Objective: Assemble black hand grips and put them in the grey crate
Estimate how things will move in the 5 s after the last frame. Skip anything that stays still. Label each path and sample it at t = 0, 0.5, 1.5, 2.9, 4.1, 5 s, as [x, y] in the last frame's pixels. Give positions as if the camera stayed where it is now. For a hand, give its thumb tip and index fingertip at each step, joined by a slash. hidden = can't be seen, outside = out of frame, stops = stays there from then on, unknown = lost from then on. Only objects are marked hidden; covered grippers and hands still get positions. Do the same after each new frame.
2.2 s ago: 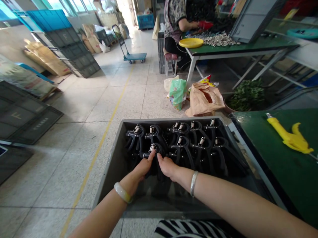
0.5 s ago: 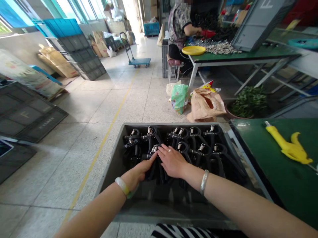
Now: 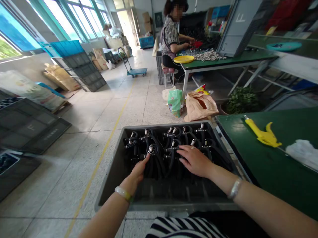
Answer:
left hand: [150, 154]/[154, 158] [205, 163]/[199, 151] unknown
right hand: [181, 159]/[176, 152] outside unknown

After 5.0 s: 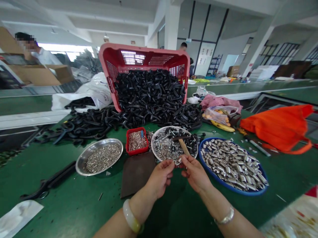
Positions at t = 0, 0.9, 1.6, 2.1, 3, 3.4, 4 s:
black plastic grip handle: hidden hidden hidden hidden [122, 127] [150, 180] [142, 195]
silver metal spring: [181, 163] [173, 157] [170, 158] [169, 153] [165, 163] [155, 163] [148, 174]
adjusting screw with black knob: [174, 163] [169, 161] [166, 161] [163, 158] hidden hidden hidden
left hand: [177, 162]/[173, 164] [168, 158]/[167, 161] [165, 159]/[164, 160] [161, 156]/[162, 156] [125, 119]/[128, 122] [153, 160]/[156, 170] [148, 168]/[152, 185]
right hand: [182, 157]/[181, 157] [176, 151]/[175, 152] [171, 151]/[171, 153] [170, 153]/[170, 149] [168, 159]/[168, 157] [159, 157]/[158, 154] [147, 171]/[147, 171]

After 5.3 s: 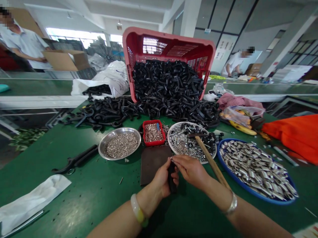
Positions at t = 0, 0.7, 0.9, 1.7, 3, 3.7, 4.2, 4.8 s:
black plastic grip handle: [171, 176] [167, 171] [164, 172] [161, 166] [160, 160] [154, 162] [158, 161] [157, 163]
silver metal spring: [172, 160] [167, 156] [165, 157] [163, 152] [154, 148] [152, 150] [153, 151] [162, 153]
left hand: [170, 157]/[176, 167] [173, 155]/[172, 161] [171, 156]/[170, 161] [162, 149]/[167, 156] [163, 153]/[160, 155] [157, 150]/[155, 155] [158, 152]/[156, 156] [162, 173]/[157, 157]
right hand: [178, 164]/[171, 161] [176, 160]/[173, 157] [173, 158]/[175, 158] unknown

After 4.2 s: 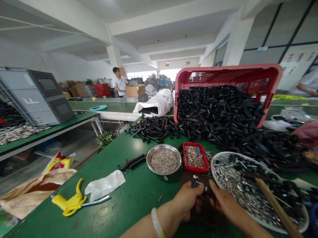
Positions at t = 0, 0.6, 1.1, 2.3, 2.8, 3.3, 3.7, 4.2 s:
wooden-handled hammer: [274, 203] [274, 203] [295, 228] outside outside [239, 209] [238, 213] [280, 198]
black plastic grip handle: [200, 193] [198, 195] [193, 189] [193, 189] [196, 191] [194, 191] [194, 194] [199, 185]
silver metal spring: [196, 178] [205, 185] [209, 187] [209, 187] [209, 187] [209, 183] [208, 179] [207, 175]
adjusting screw with black knob: hidden [202, 200] [203, 197] [203, 197] [203, 197] [204, 196] [203, 197] [209, 187]
left hand: [205, 182]/[201, 186] [208, 213]/[199, 188] [199, 163]/[195, 162] [204, 181]/[202, 181] [206, 184]/[202, 185] [204, 206]/[197, 183] [203, 205]/[195, 184] [215, 199]/[198, 176]
right hand: [210, 185]/[208, 197] [245, 202]/[248, 203] [280, 228]/[283, 214] [278, 226]/[281, 213] [284, 230]/[287, 214] outside/[250, 218] outside/[247, 220] [269, 206]/[272, 194]

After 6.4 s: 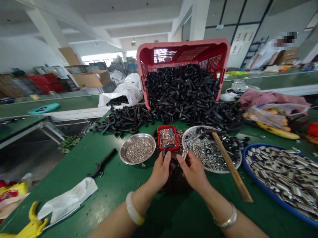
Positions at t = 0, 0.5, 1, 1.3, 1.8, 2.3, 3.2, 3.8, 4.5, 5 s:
black plastic grip handle: [177, 169] [179, 169] [182, 170] [181, 169] [179, 168] [172, 168] [169, 170] [169, 170] [169, 170] [173, 169]
black hooked grip handle: [165, 164] [170, 162] [173, 159] [173, 158] [173, 158] [172, 155] [170, 157] [170, 157] [170, 157] [175, 159]
silver metal spring: [185, 154] [183, 155] [183, 153] [181, 154] [180, 157] [179, 159] [180, 162] stops
left hand: [170, 151]/[173, 150] [172, 153]/[177, 155] [179, 159]/[176, 152] [185, 169]/[177, 153] [186, 173]/[171, 150] [180, 178]/[176, 148] [166, 142]/[164, 141] [173, 152]/[172, 153] [175, 157]/[171, 158] [181, 176]/[175, 161]
right hand: [179, 156]/[180, 158] [178, 157]/[180, 159] [177, 153]/[177, 159] [176, 155]/[178, 159] [173, 152]/[172, 155] [174, 141]/[175, 143] [173, 140]/[173, 141] [185, 157]/[185, 158] [186, 161]/[184, 160] [189, 164]/[183, 158]

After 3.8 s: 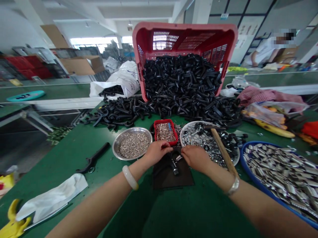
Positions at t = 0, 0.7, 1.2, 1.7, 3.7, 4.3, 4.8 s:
wooden-handled hammer: [223, 150] [223, 150] [223, 150] [228, 158] [216, 150] stops
black hooked grip handle: [169, 155] [169, 155] [174, 157] [171, 157] [163, 155] [160, 160] [160, 160]
left hand: [171, 148]/[170, 148] [173, 154]/[169, 154] [179, 173]/[173, 158] [176, 181]/[173, 149] [168, 142]/[163, 152] [154, 149]/[154, 145] [139, 148]/[138, 148]
right hand: [183, 153]/[183, 154] [184, 157]/[181, 157] [187, 161]/[181, 155] [224, 161]/[223, 154] [178, 153]/[176, 152] [159, 136]/[158, 136] [139, 144]/[141, 143]

